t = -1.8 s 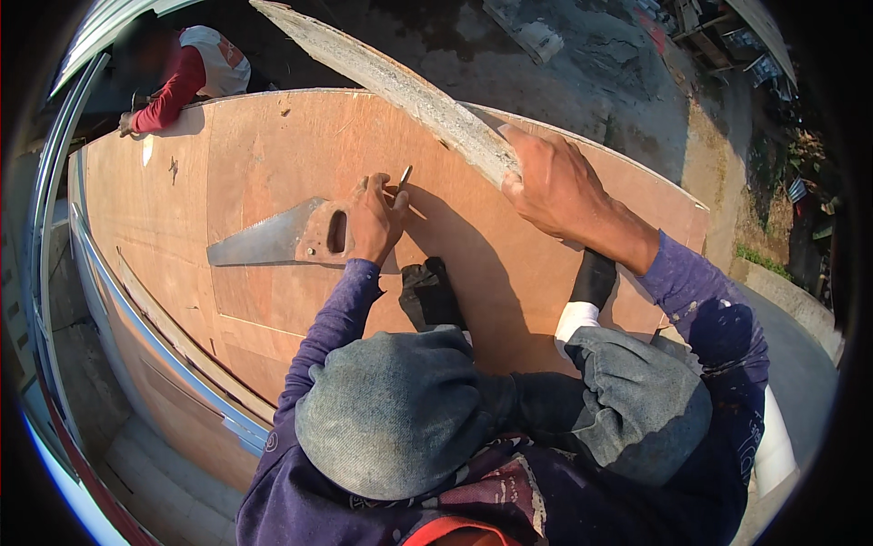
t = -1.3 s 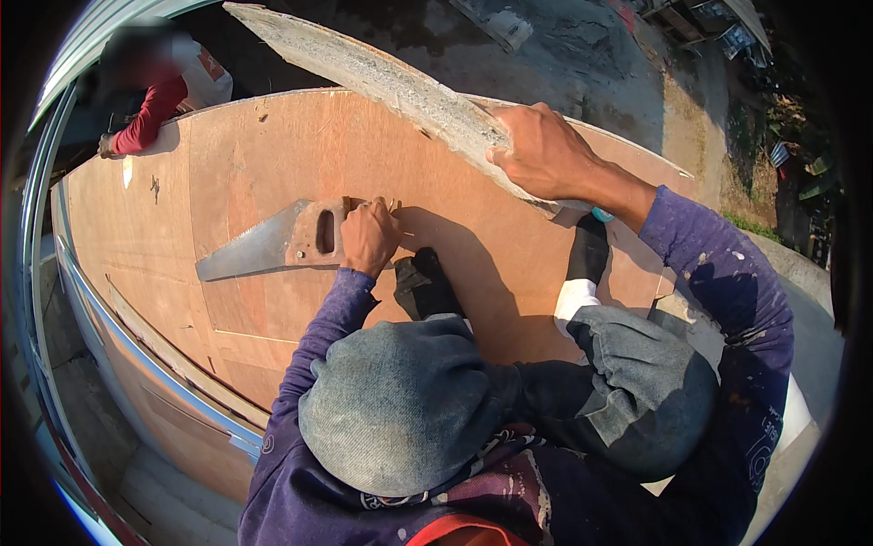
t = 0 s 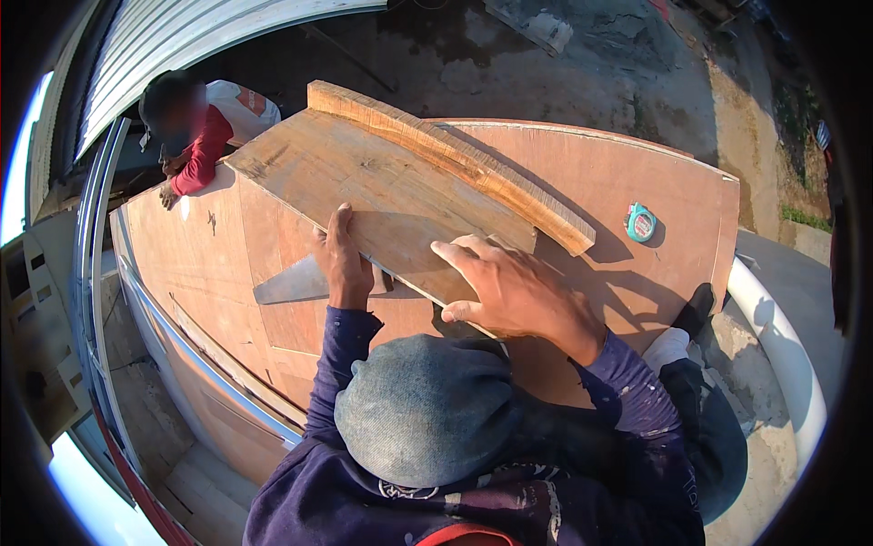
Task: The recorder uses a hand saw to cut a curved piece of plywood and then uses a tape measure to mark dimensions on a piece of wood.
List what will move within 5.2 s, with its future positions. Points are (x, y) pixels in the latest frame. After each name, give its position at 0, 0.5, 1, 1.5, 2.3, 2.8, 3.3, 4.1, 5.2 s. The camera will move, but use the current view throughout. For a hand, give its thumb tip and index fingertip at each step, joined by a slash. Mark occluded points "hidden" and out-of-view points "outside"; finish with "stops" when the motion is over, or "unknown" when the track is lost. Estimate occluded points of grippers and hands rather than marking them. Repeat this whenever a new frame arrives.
plywood board with wooden batten: (396, 191) (400, 199) (413, 197) (424, 212) (433, 220) (502, 210) (508, 215) stops
teal tape measure: (641, 222) (641, 222) (641, 222) (641, 222) (655, 190) (635, 203) (601, 210) (537, 224) (565, 217)
left hand: (342, 204)/(341, 203) (332, 198)/(334, 195) (344, 172)/(347, 174) (384, 245)/(378, 237) (411, 265)/(402, 250) (494, 266)/(486, 260) (496, 255)/(489, 261) (522, 212)/(514, 212) (408, 125)/(403, 131)
right hand: (453, 293)/(452, 236) (529, 227)/(546, 178) (548, 230)/(557, 194) (572, 228)/(580, 193) (642, 188)/(643, 181) (619, 216)/(627, 193) (618, 219)/(631, 198) (523, 235)/(546, 200) (555, 216)/(559, 216)

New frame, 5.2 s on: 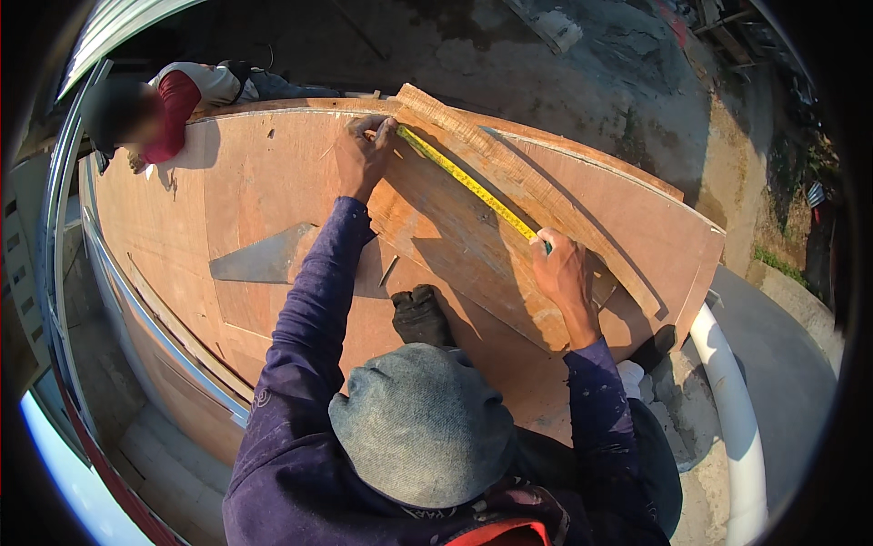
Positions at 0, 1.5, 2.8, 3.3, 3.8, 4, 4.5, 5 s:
teal tape measure: (546, 246) (564, 229) (495, 270) (511, 269) (534, 231) (536, 229) (633, 232) (620, 220)
left hand: (394, 117)/(387, 122) (391, 92)/(386, 93) (343, 168)/(344, 175) (411, 195)/(391, 190) (516, 211)/(515, 209) (534, 215)/(521, 215) (456, 203)/(442, 198) (390, 215)/(358, 213)
right hand: (535, 239)/(537, 238) (542, 228)/(559, 209) (484, 272)/(498, 257) (492, 270)/(518, 239) (521, 245)/(563, 166) (511, 252)/(558, 175) (624, 222)/(621, 223) (604, 217)/(610, 224)

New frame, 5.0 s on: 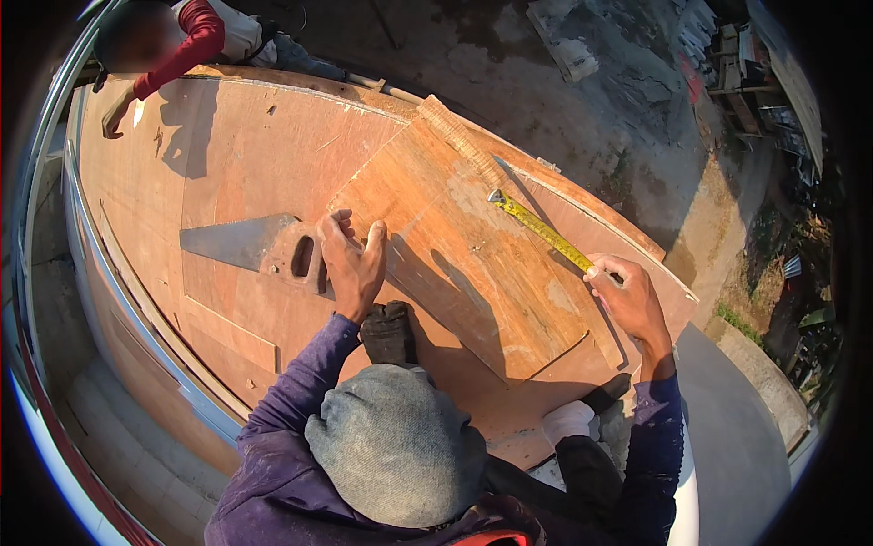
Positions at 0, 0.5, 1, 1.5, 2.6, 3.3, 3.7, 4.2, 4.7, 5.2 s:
plywood board with wooden batten: (471, 246) (465, 240) (465, 243) (465, 239) (462, 237) (434, 244) (460, 254) (488, 263) (499, 266) (490, 260)
teal tape measure: (607, 277) (583, 264) (619, 174) (601, 69) (605, 59) (591, 175) (570, 243) (593, 262) (434, 279) (330, 249)
left hand: (378, 225)/(345, 215) (428, 282)/(426, 285) (440, 262)/(433, 255) (440, 261)/(439, 252) (452, 261)/(446, 249) (396, 277)/(396, 274) (428, 287)/(419, 293) (447, 292)/(430, 295) (432, 276)/(443, 250) (343, 226)/(343, 223)
right hand: (592, 271)/(595, 278) (565, 259)/(572, 263) (605, 166)/(611, 167) (587, 64)/(595, 56) (597, 64)/(588, 45) (574, 150)/(576, 167) (555, 215)/(555, 229) (582, 241)/(581, 255) (436, 269)/(440, 264) (558, 248)/(569, 209)

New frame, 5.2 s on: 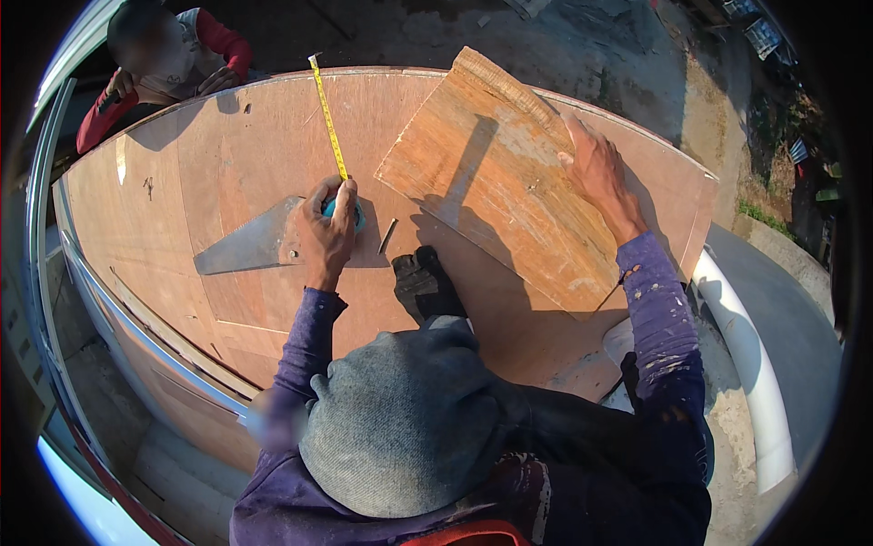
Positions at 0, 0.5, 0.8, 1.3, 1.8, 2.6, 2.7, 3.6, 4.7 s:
plywood board with wooden batten: (505, 184) (567, 192) (572, 202) stops
teal tape measure: (342, 213) (381, 198) (381, 162) (375, 142) (372, 144) (373, 139) (376, 139) (444, 133) (450, 132)
left hand: (348, 186)/(348, 186) (396, 194)/(398, 175) (392, 165)/(399, 146) (388, 145)/(393, 130) (392, 147)/(391, 129) (390, 136)/(391, 125) (386, 133)/(390, 122) (455, 132)/(443, 126) (458, 128)/(446, 122)
right hand: (567, 154)/(566, 113) (605, 152)/(585, 114) (592, 141)/(597, 123) (503, 145)/(505, 149) stops

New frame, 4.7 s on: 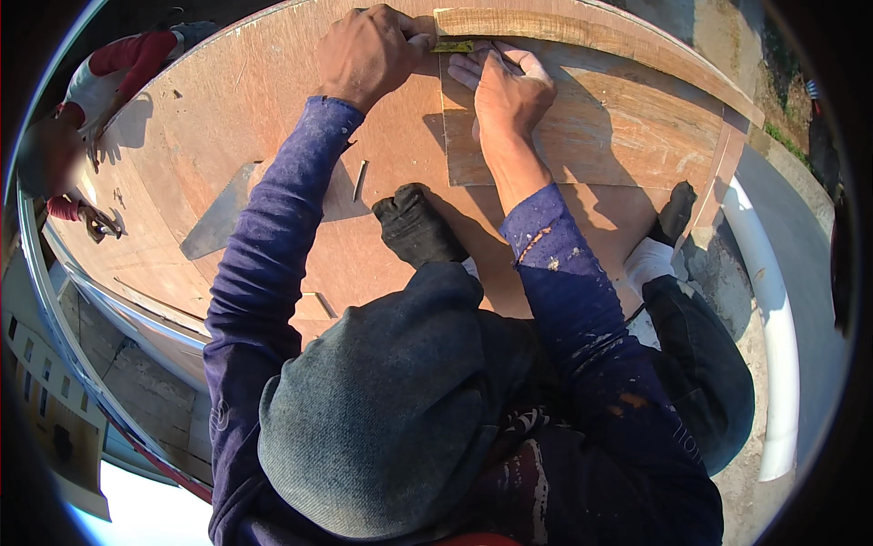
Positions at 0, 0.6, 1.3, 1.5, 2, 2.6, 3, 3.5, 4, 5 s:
teal tape measure: (417, 44) (416, 51) (421, 38) (427, 30) (432, 37) (431, 39) (438, 39) (439, 41) (434, 41) hidden
left hand: (426, 37)/(411, 32) (420, 46)/(404, 37) (422, 30)/(409, 38) (420, 26)/(404, 32) (417, 28)/(399, 35) (417, 31)/(410, 31) (436, 30)/(420, 24) (423, 22)/(402, 21) (413, 28)/(381, 22) (393, 33)/(384, 32)
right hand: (487, 51)/(491, 49) (484, 55)/(490, 56) (484, 36)/(488, 37) (482, 37)/(481, 40) (485, 37)/(481, 37) (483, 45)/(485, 43) (479, 41)/(490, 37) (476, 43)/(492, 48) (472, 41)/(484, 46) (465, 39)/(484, 43)

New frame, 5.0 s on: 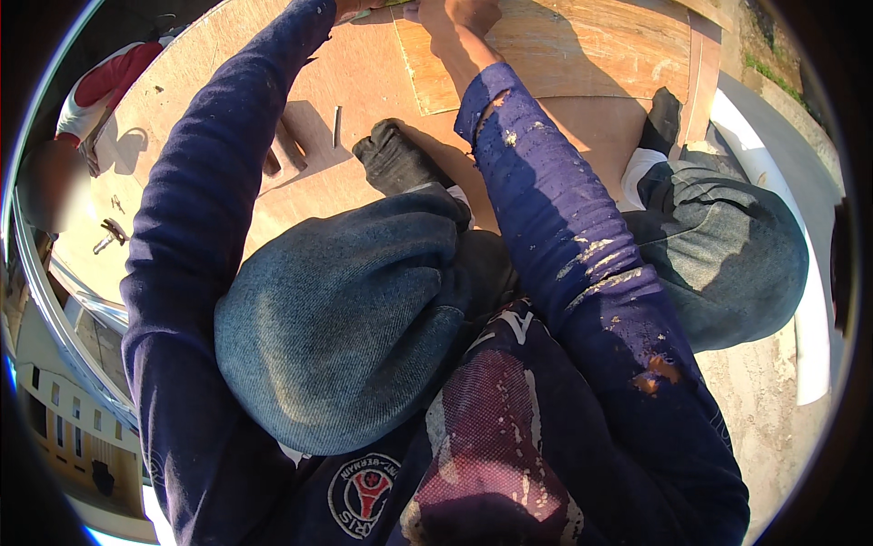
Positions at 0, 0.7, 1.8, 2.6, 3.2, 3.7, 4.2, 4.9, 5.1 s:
plywood board with wooden batten: (552, 45) (552, 45) (552, 45) (552, 45) (552, 45) (552, 45) (552, 45) (542, 33) (545, 29)
teal tape measure: hidden (403, 4) (402, 18) (403, 35) (404, 52) (420, 69) (426, 88) hidden hidden
left hand: outside outside (362, 8)/(354, 4) (366, 24)/(359, 18) (392, 49)/(390, 43) (403, 59)/(401, 58) (413, 72)/(399, 67) (316, 181)/(289, 155) (333, 227)/(289, 217)
right hand: outside outside (432, 5)/(447, 13) (441, 24)/(454, 33) (440, 41)/(446, 49) (453, 62)/(460, 68) (454, 77)/(459, 86) outside outside

